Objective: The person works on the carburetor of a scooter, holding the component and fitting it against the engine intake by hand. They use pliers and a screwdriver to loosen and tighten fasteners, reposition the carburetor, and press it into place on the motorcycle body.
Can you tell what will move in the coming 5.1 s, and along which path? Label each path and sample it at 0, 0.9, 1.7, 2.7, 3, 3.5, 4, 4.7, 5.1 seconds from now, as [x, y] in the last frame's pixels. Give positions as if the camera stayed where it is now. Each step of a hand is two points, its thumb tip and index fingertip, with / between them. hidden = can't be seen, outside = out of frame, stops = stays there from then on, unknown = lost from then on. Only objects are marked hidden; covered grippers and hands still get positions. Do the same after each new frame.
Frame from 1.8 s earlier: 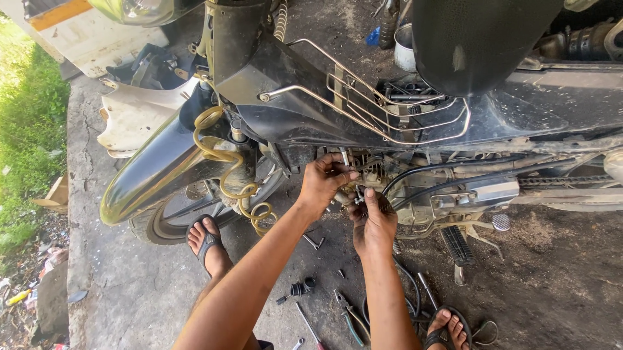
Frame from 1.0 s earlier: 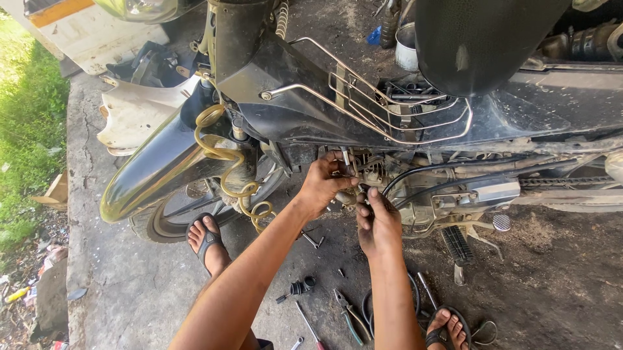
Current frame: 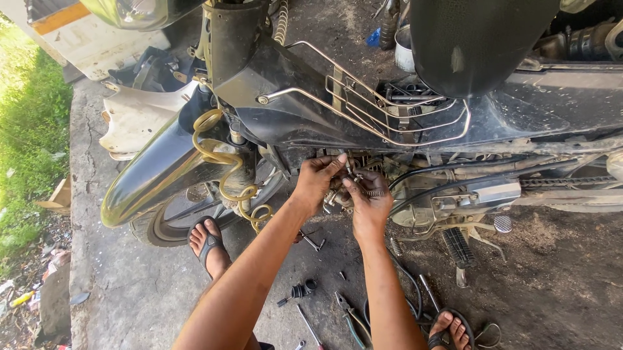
right hand: [347, 182]/[356, 174] [363, 173]/[347, 176] [349, 187]/[357, 176] [373, 185]/[370, 178] [350, 185]/[364, 175] [362, 179]/[342, 184] [356, 180]/[343, 185] [360, 184]/[372, 173] [360, 179]/[358, 176]

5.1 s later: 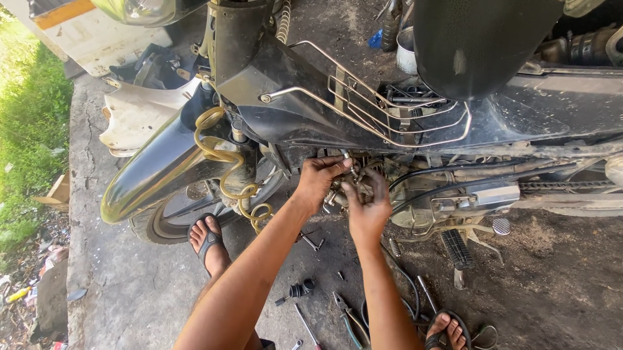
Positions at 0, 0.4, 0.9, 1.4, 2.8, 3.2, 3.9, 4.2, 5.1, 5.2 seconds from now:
right hand: [364, 180]/[362, 177] [370, 181]/[351, 181] [368, 184]/[364, 180] [371, 190]/[378, 178] [392, 186]/[354, 169] [384, 187]/[343, 178] [391, 188]/[359, 175] [393, 185]/[356, 169] [385, 184]/[345, 175] [391, 184]/[358, 168]

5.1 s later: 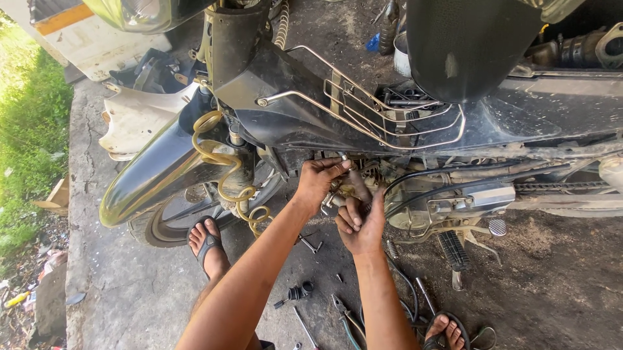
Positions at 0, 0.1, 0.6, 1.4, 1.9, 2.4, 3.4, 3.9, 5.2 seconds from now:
right hand: [383, 185]/[343, 176] [389, 185]/[356, 169] [390, 186]/[359, 169] [358, 181]/[362, 173] [357, 174]/[352, 183] [365, 177]/[347, 187] [350, 203]/[354, 189] [350, 189]/[356, 183] [362, 190]/[369, 184]

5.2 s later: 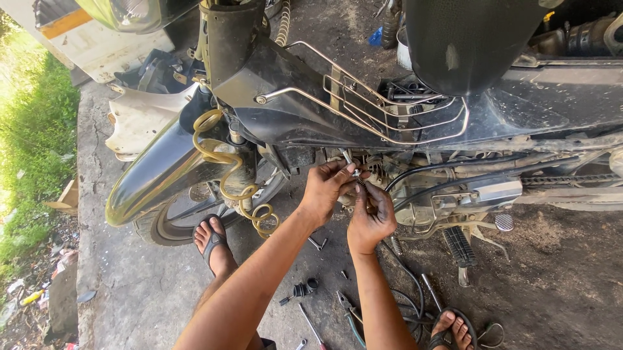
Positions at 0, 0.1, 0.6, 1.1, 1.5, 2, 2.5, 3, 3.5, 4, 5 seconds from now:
small black-handled screwdriver: hidden hidden hidden hidden hidden hidden hidden hidden [313, 244] [370, 210] [366, 192]
left hand: [352, 165]/[358, 166] [352, 165]/[358, 165] [351, 164]/[356, 167] [361, 194]/[367, 168] [357, 205]/[366, 183] [352, 199]/[361, 187] [354, 197]/[363, 187] [357, 197]/[368, 187] [355, 199]/[364, 186] [351, 197]/[365, 182] [350, 198]/[362, 185]
right hand: [362, 188]/[370, 182] [361, 186]/[369, 180] [363, 186]/[366, 187] [370, 184]/[373, 179] [371, 190]/[366, 181] [363, 198]/[358, 194] [289, 321]/[292, 320] [287, 310]/[280, 298] [323, 238]/[316, 234] [379, 213]/[374, 201] [375, 189]/[373, 180]

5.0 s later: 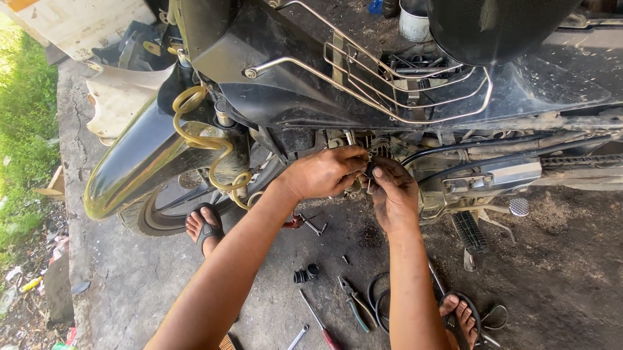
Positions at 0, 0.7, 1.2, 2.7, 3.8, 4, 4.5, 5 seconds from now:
metal carburetor with curved intake pipe: [357, 178] [353, 179] [347, 179] [339, 174] [344, 168] [342, 169] [339, 169] [334, 169]
left hand: [353, 180]/[366, 166] [351, 174]/[361, 164] [347, 174]/[358, 166] [318, 160]/[325, 151] [346, 183]/[317, 164] [349, 178]/[329, 163] [343, 172]/[333, 163] [340, 172]/[324, 165]
right hand: [379, 170]/[377, 160] [369, 176]/[370, 167] [362, 183]/[361, 172] [353, 180]/[352, 169] [360, 163]/[365, 153] [359, 160]/[365, 153] [349, 159]/[354, 154] [336, 169]/[340, 150]

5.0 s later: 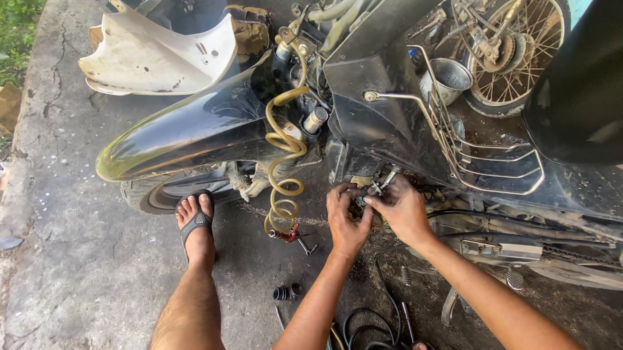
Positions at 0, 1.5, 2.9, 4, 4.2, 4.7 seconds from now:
metal carburetor with curved intake pipe: [364, 199] [360, 210] [368, 212] [374, 214] stops
left hand: [368, 204]/[356, 193] [379, 220]/[353, 198] [383, 223]/[361, 201] [379, 221]/[372, 205] [376, 220]/[368, 200] [381, 222]/[372, 198]
right hand: [368, 200]/[375, 184] [376, 209]/[379, 185] [387, 206]/[384, 188] [394, 198]/[396, 190] stops

